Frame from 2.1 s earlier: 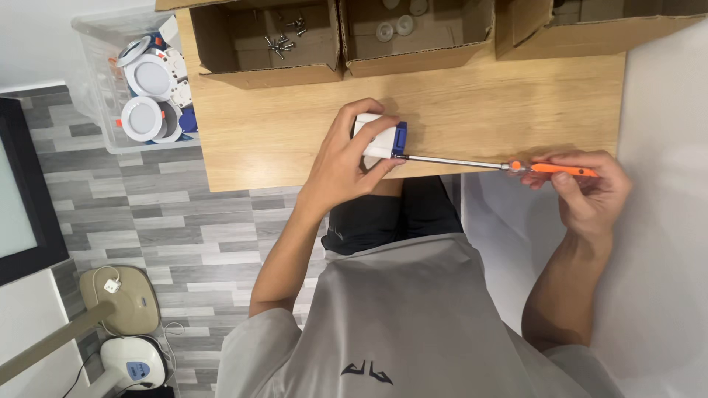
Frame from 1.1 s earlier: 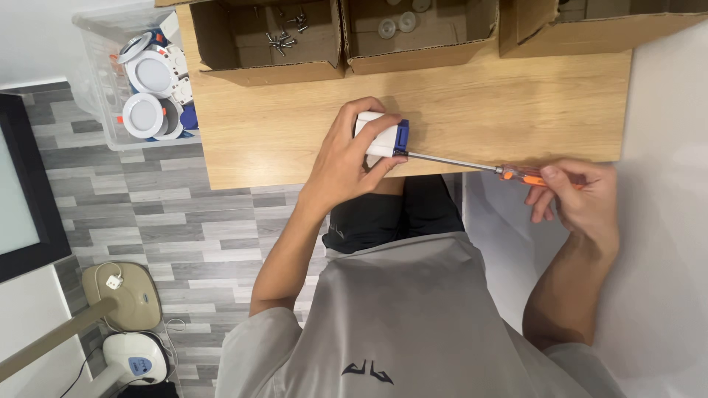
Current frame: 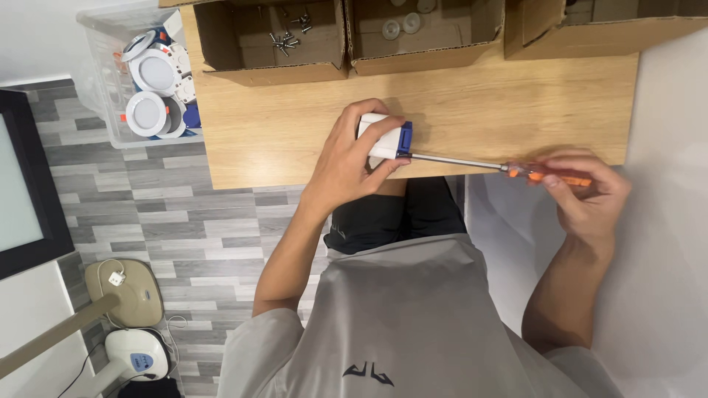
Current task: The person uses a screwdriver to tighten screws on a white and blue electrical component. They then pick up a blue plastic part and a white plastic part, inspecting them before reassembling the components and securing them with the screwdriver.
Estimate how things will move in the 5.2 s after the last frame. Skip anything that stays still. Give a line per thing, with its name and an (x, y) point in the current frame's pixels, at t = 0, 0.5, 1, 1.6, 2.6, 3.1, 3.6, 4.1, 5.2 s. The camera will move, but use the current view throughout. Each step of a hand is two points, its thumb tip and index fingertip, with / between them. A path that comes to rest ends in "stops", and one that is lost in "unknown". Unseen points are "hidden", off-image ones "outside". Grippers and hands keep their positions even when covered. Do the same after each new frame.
right hand: (545, 174)/(552, 165) (542, 173)/(543, 164) (558, 155)/(535, 167) (533, 188)/(555, 160) (552, 173)/(546, 171) (545, 198)/(557, 165) (545, 187)/(559, 175) (549, 175)/(548, 169) (546, 175)/(542, 168)

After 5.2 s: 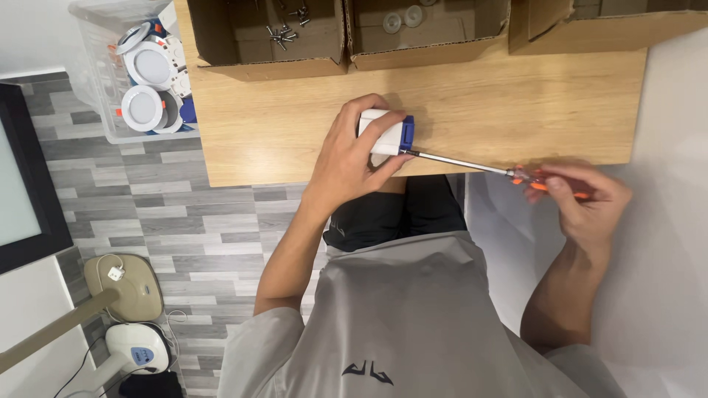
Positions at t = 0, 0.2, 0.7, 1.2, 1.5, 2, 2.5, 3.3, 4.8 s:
orange-handled screwdriver: (509, 172) (511, 173) (523, 177) (545, 170) (551, 167) (542, 158) (526, 168) (514, 163) (507, 164)
small metal screw: (404, 151) (405, 151) (366, 107) (315, 48) hidden hidden hidden hidden hidden
left hand: (412, 151)/(401, 114) (411, 153)/(401, 114) (412, 154)/(414, 154) (325, 55)/(302, 52) (325, 66)/(306, 71) (401, 158)/(394, 117) (397, 161)/(391, 148) (402, 162)/(409, 128) (399, 161)/(406, 128)
right hand: (549, 175)/(545, 168) (536, 192)/(551, 188) (550, 199)/(566, 200) (573, 196)/(588, 201) (574, 196)/(596, 197) (597, 178)/(610, 169) (591, 180)/(596, 170) (576, 170)/(578, 162) (549, 173)/(559, 159)

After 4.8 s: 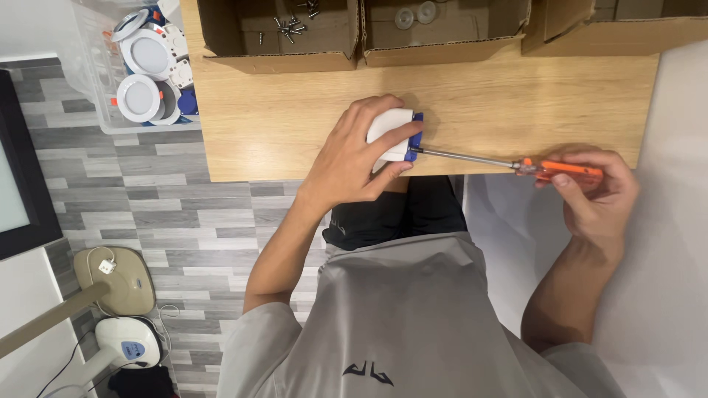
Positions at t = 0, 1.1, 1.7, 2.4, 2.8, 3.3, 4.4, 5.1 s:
right hand: (557, 176)/(568, 162) (559, 168)/(552, 163) (578, 156)/(559, 170) (572, 165)/(560, 171) (560, 187)/(585, 174) (559, 181)/(567, 172) (569, 174)/(571, 168) (560, 182)/(581, 173)

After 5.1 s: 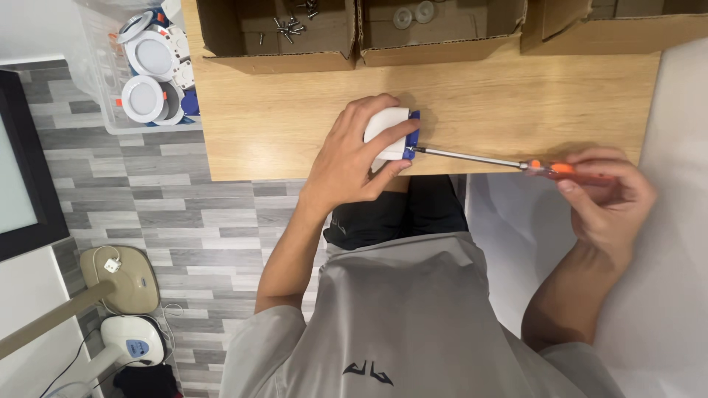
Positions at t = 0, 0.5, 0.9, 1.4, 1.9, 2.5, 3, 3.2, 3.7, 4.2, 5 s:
orange-handled screwdriver: (522, 166) (521, 166) (518, 165) (528, 168) (545, 165) (548, 163) (546, 160) (545, 159) (539, 163) (531, 164) (523, 165)
small metal screw: (410, 148) (409, 148) (409, 148) (413, 144) hidden hidden (332, 1) stops
left hand: (407, 156)/(415, 124) (405, 150)/(415, 123) (405, 146)/(415, 124) (414, 144)/(415, 125) (382, 119)/(382, 110) (295, 28)/(283, 21) (418, 164)/(409, 105) (420, 157)/(403, 106) (418, 147)/(403, 132) (419, 150)/(416, 123) (415, 152)/(426, 130)
right hand: (560, 181)/(581, 171) (562, 171)/(570, 165) (574, 163)/(561, 153) (576, 186)/(584, 175) (600, 187)/(604, 173) (599, 187)/(608, 175) (595, 189)/(609, 173) (609, 183)/(613, 169) (610, 184)/(611, 169) (601, 180)/(600, 167) (579, 160)/(567, 170)

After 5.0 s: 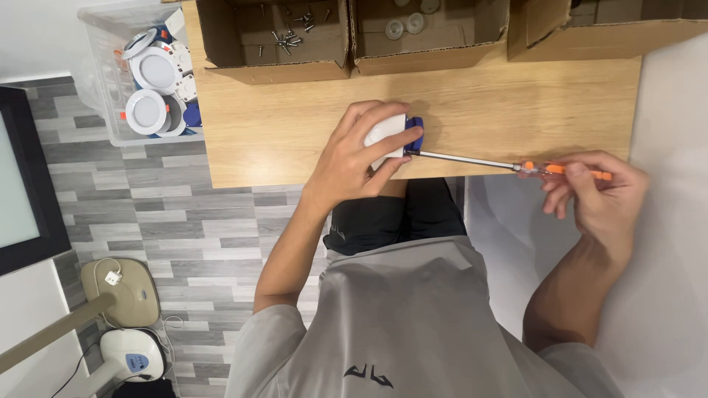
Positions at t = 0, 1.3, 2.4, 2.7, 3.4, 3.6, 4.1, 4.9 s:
right hand: (569, 160)/(558, 170) (557, 181)/(577, 163) (567, 155)/(563, 152) (559, 173)/(578, 166) (563, 177)/(578, 156) (578, 147)/(561, 153) (582, 163)/(569, 144) (573, 153)/(560, 158)

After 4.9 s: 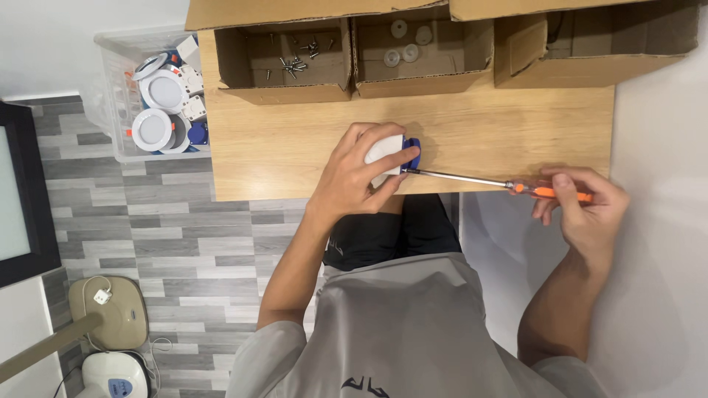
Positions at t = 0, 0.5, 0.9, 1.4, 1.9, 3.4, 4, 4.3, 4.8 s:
orange-handled screwdriver: (507, 185) (509, 185) (512, 184) (510, 186) (522, 187) (539, 177) (524, 182) (519, 179) (513, 175)
left hand: (402, 169)/(415, 151) (400, 167)/(416, 151) (397, 165)/(415, 149) (399, 165)/(414, 150) (410, 168)/(409, 154) (414, 180)/(399, 137) (408, 165)/(403, 151) (408, 166)/(407, 153) (407, 166)/(413, 153)
right hand: (558, 173)/(546, 177) (565, 175)/(548, 167) (549, 196)/(567, 181) (556, 184)/(555, 183) (572, 201)/(578, 193) (608, 193)/(613, 183) (594, 188)/(596, 183) (585, 185)/(587, 177) (578, 174)/(576, 170)

